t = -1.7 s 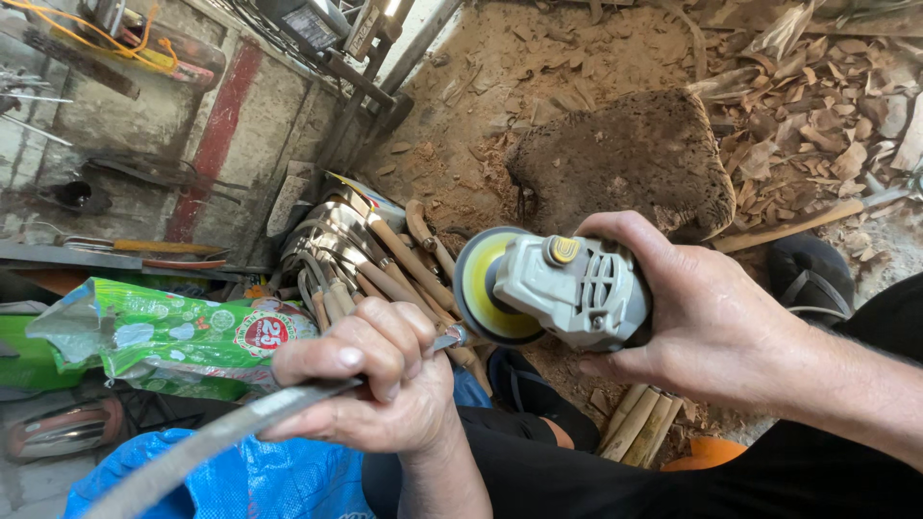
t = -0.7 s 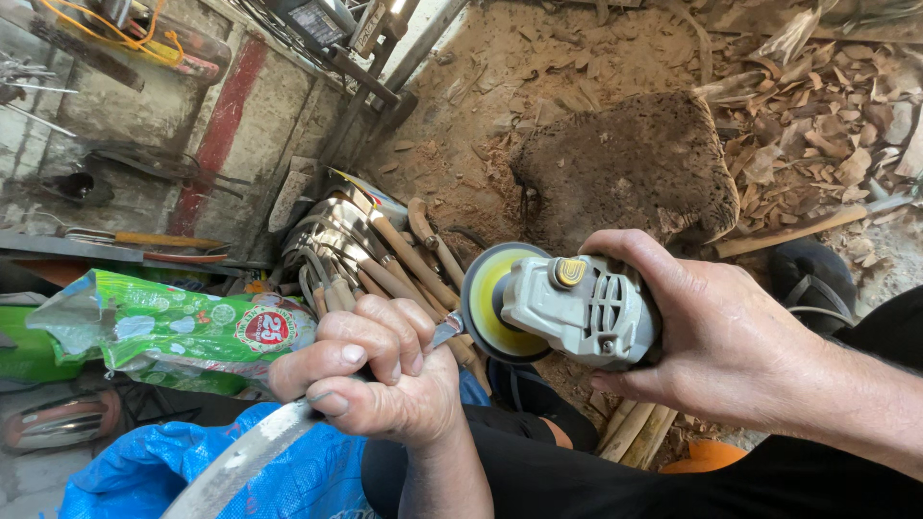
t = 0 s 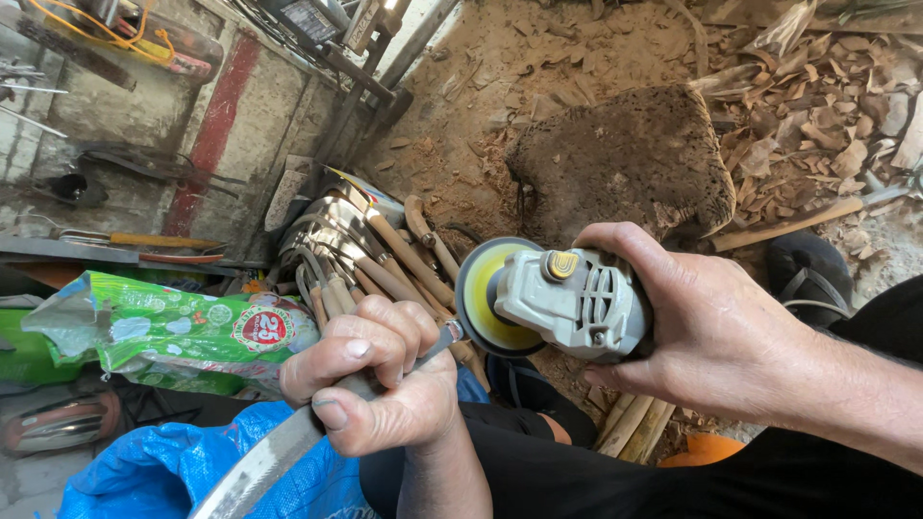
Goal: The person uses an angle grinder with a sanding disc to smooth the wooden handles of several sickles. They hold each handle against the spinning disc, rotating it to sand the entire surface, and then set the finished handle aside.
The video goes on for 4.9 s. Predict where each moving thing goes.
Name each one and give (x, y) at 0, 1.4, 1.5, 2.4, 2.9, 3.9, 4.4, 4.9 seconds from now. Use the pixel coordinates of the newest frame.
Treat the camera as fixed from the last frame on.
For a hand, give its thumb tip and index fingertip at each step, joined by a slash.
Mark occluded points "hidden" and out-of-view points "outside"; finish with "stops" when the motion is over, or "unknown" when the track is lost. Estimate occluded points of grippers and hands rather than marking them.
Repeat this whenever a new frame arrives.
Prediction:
curved sickle with wooden handle: (339, 396) (297, 354) (298, 354) (315, 396) (321, 383) (313, 423) (310, 410) (308, 410)
left hand: (321, 410)/(355, 342) (240, 400)/(294, 321) (228, 406)/(286, 323) (261, 464)/(317, 362) (229, 454)/(317, 362) (270, 477)/(336, 389) (212, 483)/(341, 388) (228, 471)/(341, 382)
right hand: (581, 379)/(570, 242) (595, 367)/(593, 235) (592, 371)/(585, 237) (586, 392)/(568, 251) (588, 377)/(574, 238) (591, 396)/(569, 252) (594, 374)/(594, 236) (591, 391)/(571, 249)

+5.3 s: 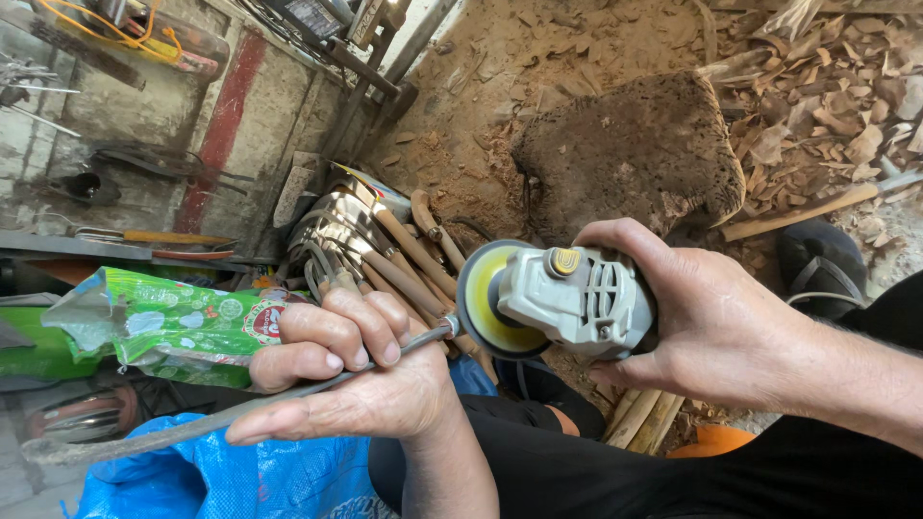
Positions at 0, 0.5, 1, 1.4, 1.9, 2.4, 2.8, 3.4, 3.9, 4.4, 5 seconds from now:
grey angle grinder with yellow sanding disc: (573, 298) (568, 300) (575, 300) (577, 304) (593, 279) (622, 226) (649, 188) (661, 171) (623, 220) (602, 239) (608, 220)
curved sickle with wooden handle: (317, 386) (312, 385) (323, 395) (314, 391) (356, 334) (406, 235) (416, 212) (425, 205) (429, 253) (465, 260) (479, 274)
left hand: (243, 445)/(320, 359) (219, 438)/(291, 349) (259, 442)/(307, 334) (253, 427)/(275, 314) (312, 372)/(378, 277) (353, 236)/(375, 200) (360, 212)/(359, 174) (394, 190)/(390, 181) (449, 230)/(449, 215) (490, 229)/(488, 212) (525, 244)/(508, 232)
right hand: (590, 377)/(572, 241) (581, 379)/(561, 240) (591, 382)/(572, 245) (588, 385)/(567, 247) (614, 353)/(599, 217) (640, 303)/(647, 168) (654, 270)/(682, 136) (649, 259)/(694, 120) (633, 288)/(647, 170) (633, 302)/(627, 171) (627, 280)/(630, 163)

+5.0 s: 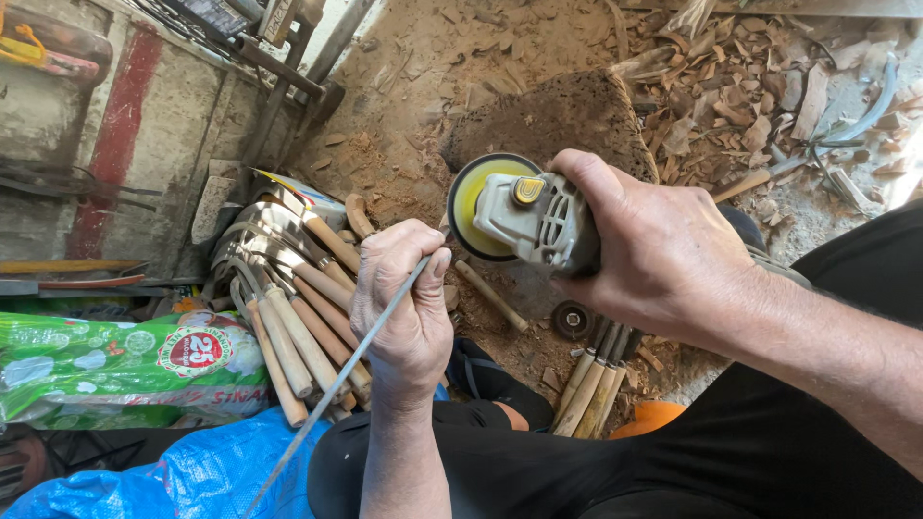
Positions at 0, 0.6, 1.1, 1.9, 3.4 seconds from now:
curved sickle with wooden handle: (408, 283) (395, 288) (378, 267) (383, 277) (349, 267)
left hand: (453, 249)/(435, 237) (451, 269)/(436, 250) (451, 262)/(428, 244) (431, 270)/(440, 246) (390, 270)/(376, 236)

